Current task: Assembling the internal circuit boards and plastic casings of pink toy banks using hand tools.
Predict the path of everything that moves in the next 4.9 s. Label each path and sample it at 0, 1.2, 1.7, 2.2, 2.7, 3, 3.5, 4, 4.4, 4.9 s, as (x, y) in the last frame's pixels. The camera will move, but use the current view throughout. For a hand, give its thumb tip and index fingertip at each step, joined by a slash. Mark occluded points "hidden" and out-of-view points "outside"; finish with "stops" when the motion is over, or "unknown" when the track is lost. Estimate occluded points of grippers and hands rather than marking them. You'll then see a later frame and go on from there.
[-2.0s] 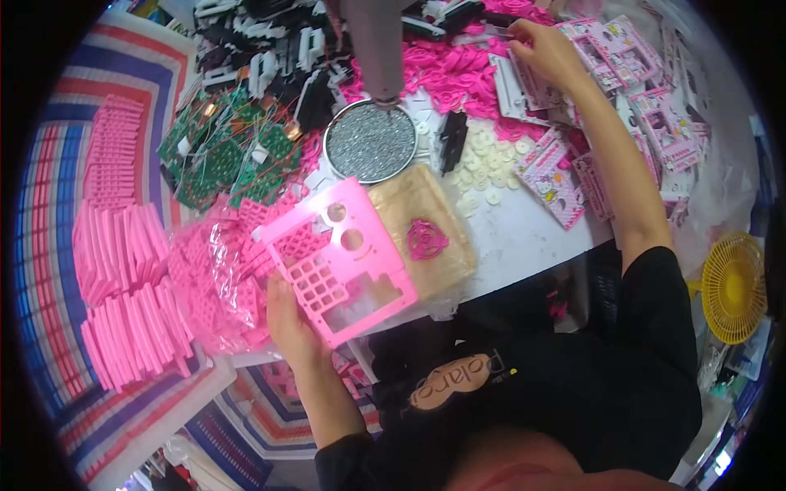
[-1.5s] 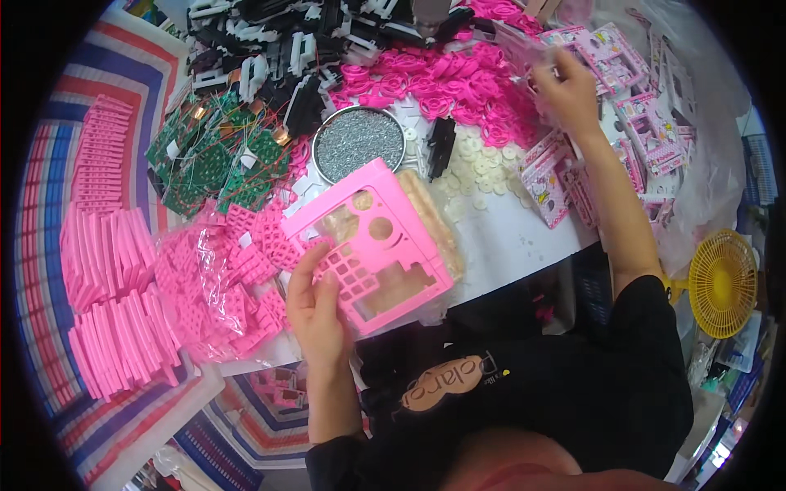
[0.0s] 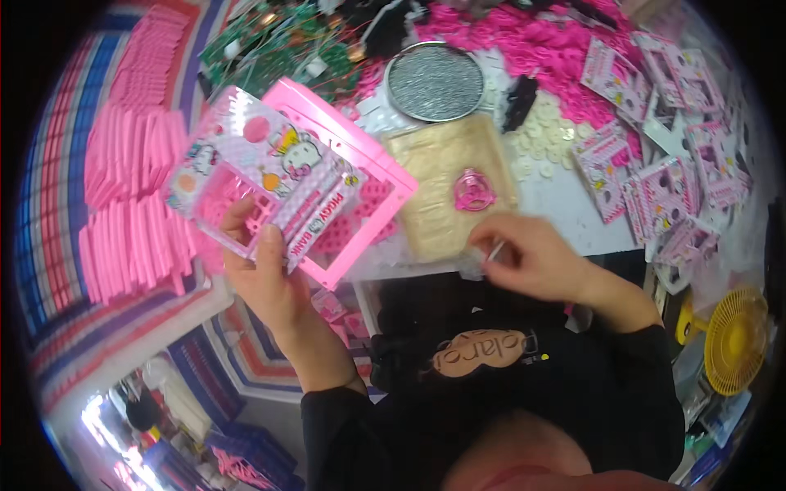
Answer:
pink toy bank door casing: (338, 178) (401, 166) (434, 164) (431, 170) (436, 171) (438, 183) (435, 176) (453, 191) (456, 184) (467, 151)
Hello Kitty printed faceplate: (262, 179) (391, 168) (426, 201) (410, 202) (424, 200) (426, 206) (425, 203) (444, 219) (452, 214) (461, 175)
left hand: (272, 226)/(253, 195) (410, 199)/(312, 143) (425, 223)/(365, 160) (418, 227)/(345, 172) (430, 228)/(362, 168) (432, 235)/(365, 177) (424, 230)/(365, 171) (440, 244)/(379, 187) (373, 183)/(378, 170) (396, 174)/(417, 177)
right hand: (472, 280)/(454, 251) (469, 179)/(443, 145) (475, 186)/(444, 159) (478, 176)/(441, 160) (476, 200)/(442, 171) (469, 234)/(437, 185) (458, 234)/(436, 181) (480, 254)/(452, 196) (499, 220)/(476, 162) (522, 230)/(506, 161)

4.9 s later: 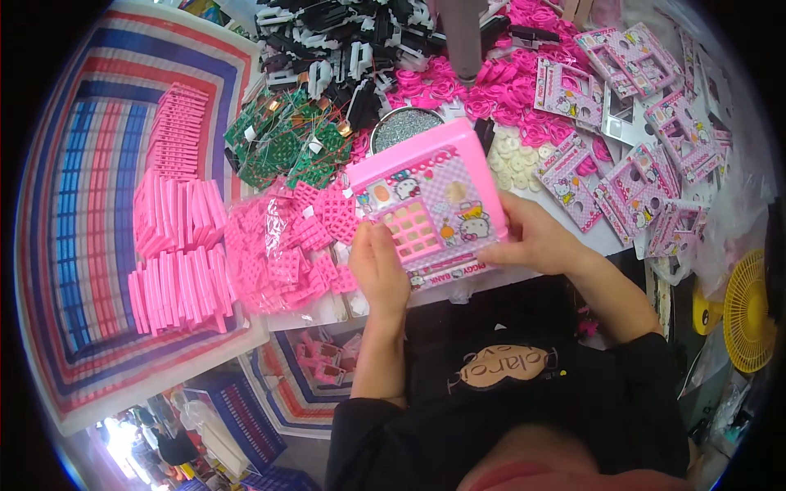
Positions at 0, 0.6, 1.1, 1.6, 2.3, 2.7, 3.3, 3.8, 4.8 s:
pink toy bank door casing: (427, 199) (371, 202) (375, 206) (380, 205) (398, 222) (400, 188) (431, 213) (429, 216) (433, 223)
Hello Kitty printed faceplate: (426, 218) (371, 220) (368, 225) (371, 227) (400, 239) hidden hidden hidden hidden
left hand: (377, 225)/(397, 225) (327, 236)/(346, 234) (390, 253)/(325, 225) (436, 259)/(324, 221) (335, 221)/(347, 214) (344, 218)/(344, 209) (426, 267)/(434, 239) (439, 275)/(441, 250) (454, 278)/(453, 241)
right hand: (479, 253)/(463, 200) (436, 271)/(419, 218) (427, 280)/(410, 234) (442, 282)/(427, 238) (440, 232)/(430, 204) (439, 198)/(425, 175) (481, 263)/(455, 225) (485, 260)/(460, 227) (501, 188)/(502, 175)

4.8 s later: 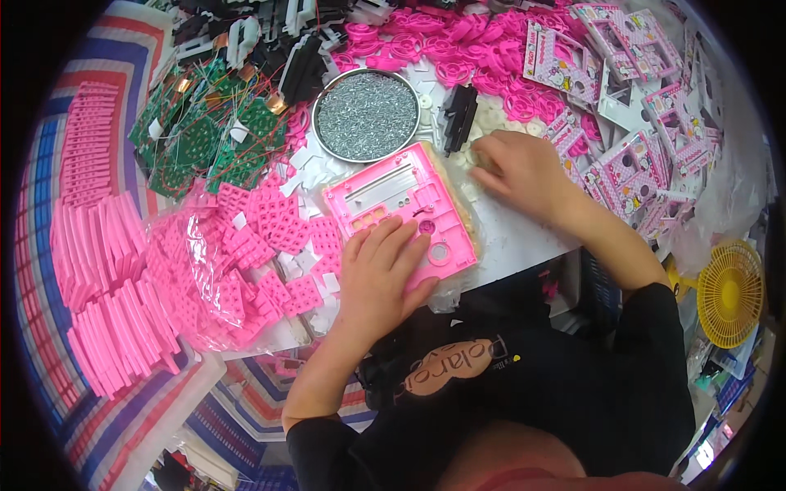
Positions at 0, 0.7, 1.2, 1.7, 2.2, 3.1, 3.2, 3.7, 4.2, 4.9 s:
pink toy bank door casing: (399, 218) (393, 216) (395, 222) (392, 223) (394, 226) (392, 226) (391, 226) (389, 229) (395, 234) (399, 222)
gray electric screwdriver: (518, 4) (518, 4) (518, 4) (518, 4) (518, 4) (518, 4) (518, 4) (518, 4) (518, 4) (591, 119)
small white plastic disc: hidden (436, 264) hidden hidden hidden hidden hidden hidden (426, 226) (426, 226)
left hand: (429, 281)/(426, 239) (432, 274)/(429, 267) (411, 262)/(409, 240) (413, 260)/(408, 237) (413, 259)/(408, 237) (411, 262)/(409, 236) (411, 262)/(408, 236) (412, 264)/(408, 237) (365, 125)/(352, 119) (430, 245)/(426, 240)
right hand: (479, 169)/(480, 154) (449, 263)/(449, 251) (436, 226)/(434, 215) (433, 221)/(428, 208) (434, 227)/(428, 213) (437, 225)/(431, 211) (435, 223)/(428, 208) (431, 213)/(424, 196) (458, 177)/(459, 162) (495, 210)/(446, 125)

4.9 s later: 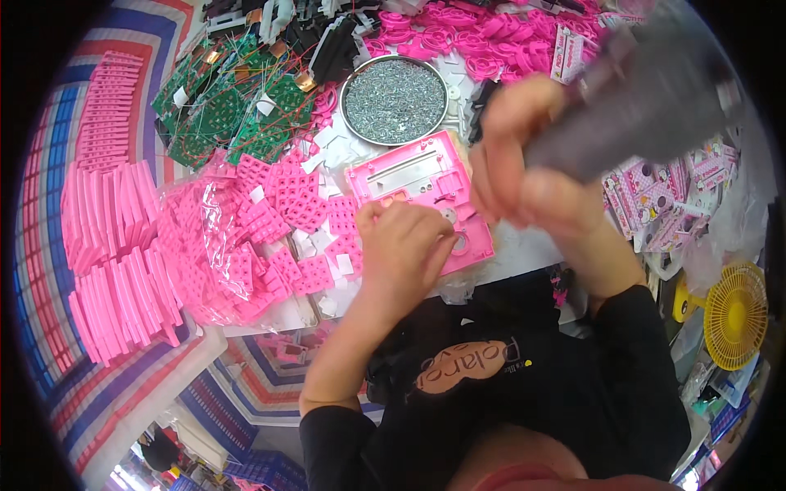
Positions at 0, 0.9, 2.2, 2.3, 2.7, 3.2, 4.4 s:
gray electric screwdriver: (620, 113) (570, 188) outside stops
pink keypad button sheet: hidden hidden (398, 282) (437, 279) (402, 216) hidden hidden
left hand: (448, 234)/(445, 228) (448, 246)/(445, 225) (401, 284)/(390, 264) (404, 294)/(383, 262) (392, 259)/(384, 240) (293, 279)/(282, 261) (144, 159)/(144, 161)
right hand: (528, 188)/(482, 104) (450, 231)/(449, 194) (418, 283)/(408, 276) (425, 278)/(419, 269) (393, 205)/(386, 191) (423, 293)/(388, 217) (423, 284)/(387, 214)

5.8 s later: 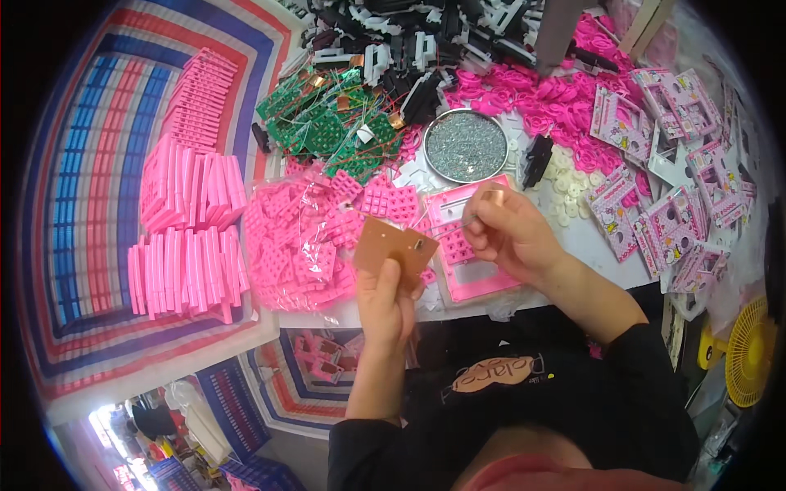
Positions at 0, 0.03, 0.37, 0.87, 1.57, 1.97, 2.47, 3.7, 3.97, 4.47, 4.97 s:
gray electric screwdriver: (559, 31) (559, 31) (559, 31) (559, 31) (559, 31) hidden hidden hidden hidden (604, 117) (568, 196)
wired circuit board: (394, 252) (397, 251) (415, 265) (425, 280) (441, 295) (489, 324) (466, 240) (460, 238) (461, 232) (461, 233) (454, 234)
left hand: (388, 262)/(386, 237) (389, 262)/(387, 237) (409, 273)/(406, 244) (427, 291)/(418, 257) (437, 304)/(449, 290) (483, 338)/(488, 325) (457, 330)/(453, 293) (478, 144)/(474, 138) (468, 131)/(455, 132) (478, 243)/(476, 236) (473, 255)/(468, 251)
right hand: (478, 206)/(478, 214) (478, 207)/(480, 214) (460, 205)/(463, 204) (445, 215)/(446, 234) (612, 262)/(611, 227) (526, 325)/(510, 299) (470, 233)/(458, 214) (485, 278)/(468, 243) (522, 153)/(515, 117) (542, 153)/(516, 131) (508, 241)/(497, 208)

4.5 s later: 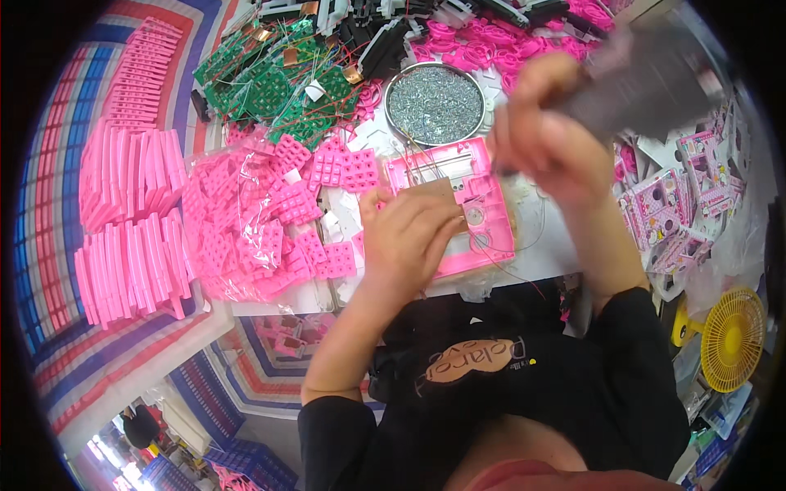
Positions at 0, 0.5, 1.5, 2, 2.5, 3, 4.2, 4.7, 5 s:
gray electric screwdriver: (632, 92) (611, 187) (600, 155) (592, 109) (547, 175) (517, 209) (471, 145) (546, 33) (546, 33)
left hand: (450, 217)/(449, 211) (443, 231)/(439, 228) (445, 224)/(446, 216) (412, 105)/(404, 100) (416, 93)/(407, 95) (421, 244)/(416, 240) (443, 262)/(445, 251) (435, 248)/(425, 229) (436, 250)/(431, 240)
right hand: (556, 122)/(518, 90) (512, 237)/(491, 187) (498, 213)/(480, 172) (507, 153)/(494, 130) (442, 237)/(441, 210) (423, 255)/(427, 240) (369, 218)/(381, 196) (448, 235)/(423, 208) (448, 231)/(442, 225)

